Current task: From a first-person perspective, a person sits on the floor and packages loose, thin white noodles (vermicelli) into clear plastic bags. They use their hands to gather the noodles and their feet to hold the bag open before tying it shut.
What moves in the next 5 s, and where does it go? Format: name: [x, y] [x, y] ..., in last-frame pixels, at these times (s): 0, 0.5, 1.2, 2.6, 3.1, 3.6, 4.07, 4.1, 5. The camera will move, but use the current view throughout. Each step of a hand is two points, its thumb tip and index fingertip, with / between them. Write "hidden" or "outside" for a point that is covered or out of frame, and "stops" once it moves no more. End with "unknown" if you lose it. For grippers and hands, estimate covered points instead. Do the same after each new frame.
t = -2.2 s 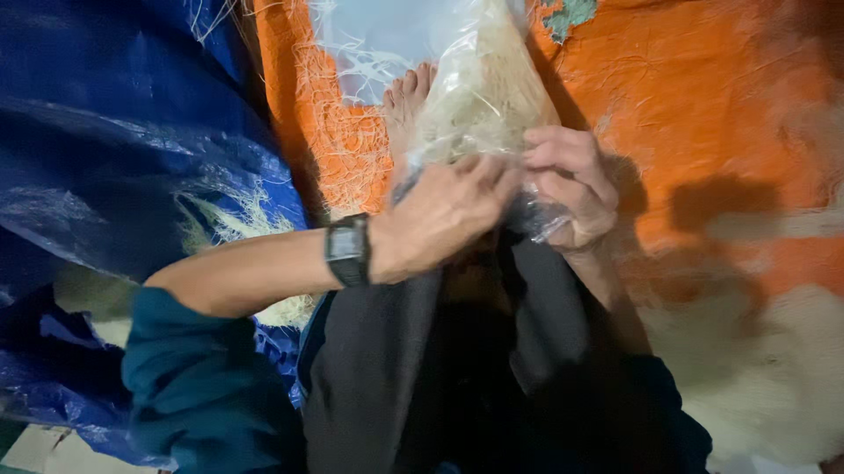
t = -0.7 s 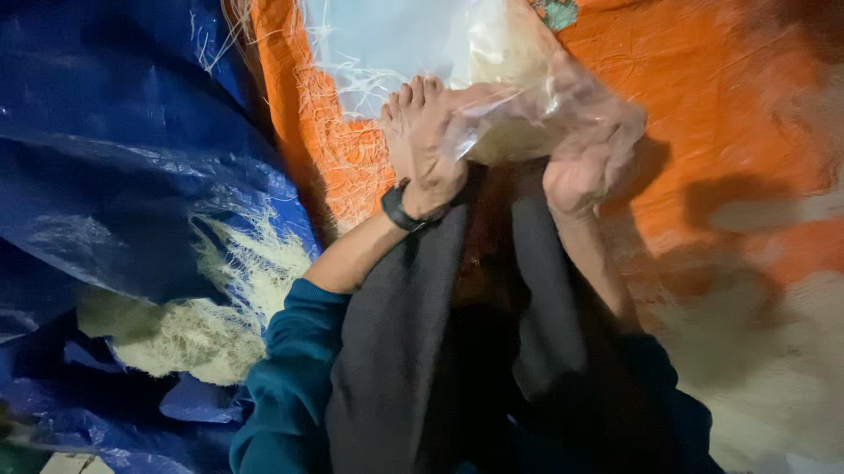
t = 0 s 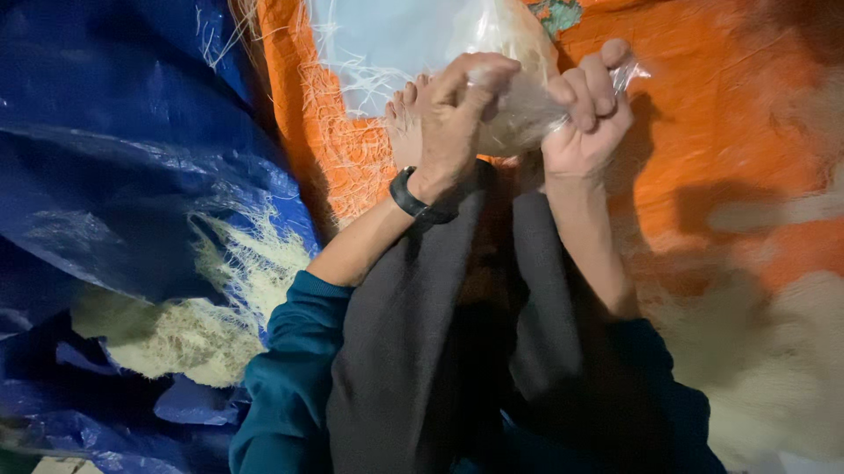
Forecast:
clear plastic bag of vermicelli: [512, 86] [468, 96] [457, 78] [487, 97] [475, 95] [500, 68] [494, 85] [495, 83] [522, 84]
left hand: [495, 79]/[513, 78] [487, 35]/[512, 63] [537, 95]/[527, 23] [523, 184]/[508, 190] [528, 183]/[519, 176] [531, 174]/[519, 185] [503, 166]/[502, 163] [500, 163]/[499, 161] [511, 157]/[503, 169]
right hand: [600, 88]/[614, 68] [580, 77]/[581, 63] [530, 117]/[524, 82] [532, 153]/[543, 164] [527, 182]/[530, 197] [538, 157]/[526, 149] [528, 143]/[493, 111] [525, 141]/[491, 110] [574, 114]/[569, 138]

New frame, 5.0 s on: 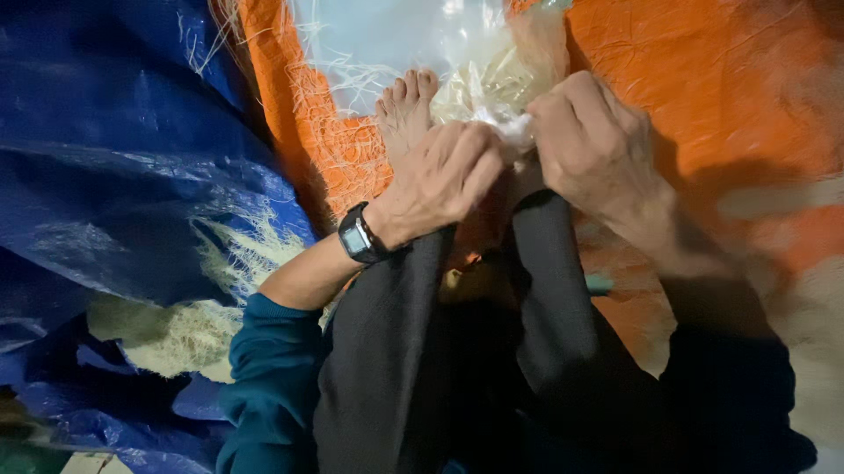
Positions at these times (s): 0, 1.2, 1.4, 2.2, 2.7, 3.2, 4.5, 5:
clear plastic bag of vermicelli: [504, 76] [504, 102] [504, 117] [553, 142] [496, 89] [500, 126] [495, 102] [494, 112]
left hand: [494, 154]/[488, 166] [460, 166]/[477, 163] [471, 189]/[486, 192] [477, 137]/[490, 148] [493, 211]/[494, 88] [484, 239]/[509, 126] [480, 175]/[478, 178] [485, 189]/[489, 186]
right hand: [561, 105]/[557, 131] [511, 155]/[499, 166] [506, 184]/[510, 196] [492, 205]/[485, 215] [497, 185]/[486, 166] [471, 211]/[458, 210] [492, 158]/[474, 149] [496, 173]/[510, 178]

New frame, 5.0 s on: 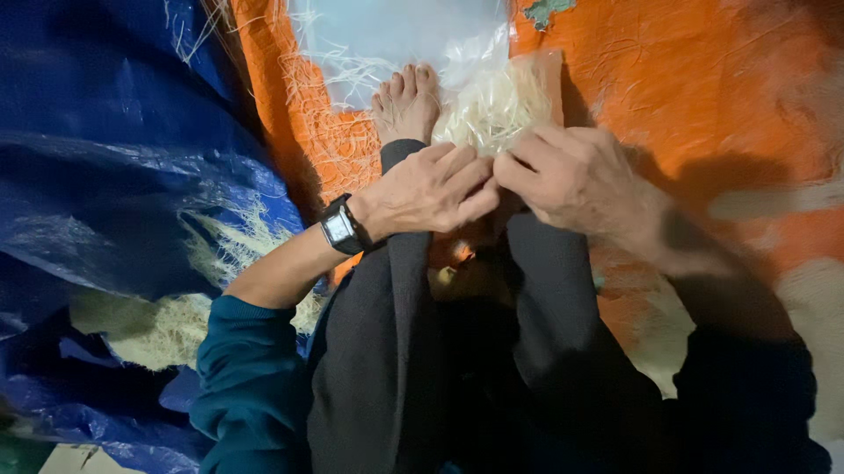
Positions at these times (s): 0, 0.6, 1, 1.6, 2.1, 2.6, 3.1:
clear plastic bag of vermicelli: [501, 108] [499, 78] [471, 69] [444, 116] [448, 128] [434, 128] [439, 127]
left hand: [490, 187]/[493, 184] [492, 168]/[480, 170] [450, 135]/[439, 153] [420, 107]/[414, 125] [438, 143]/[443, 152] [443, 159]/[447, 156] [452, 151]/[446, 164]
right hand: [501, 171]/[515, 176] [493, 175]/[498, 183] [451, 148]/[469, 154] [442, 100]/[458, 105] [460, 126]/[442, 114] [480, 136]/[484, 141] [502, 149]/[500, 143]

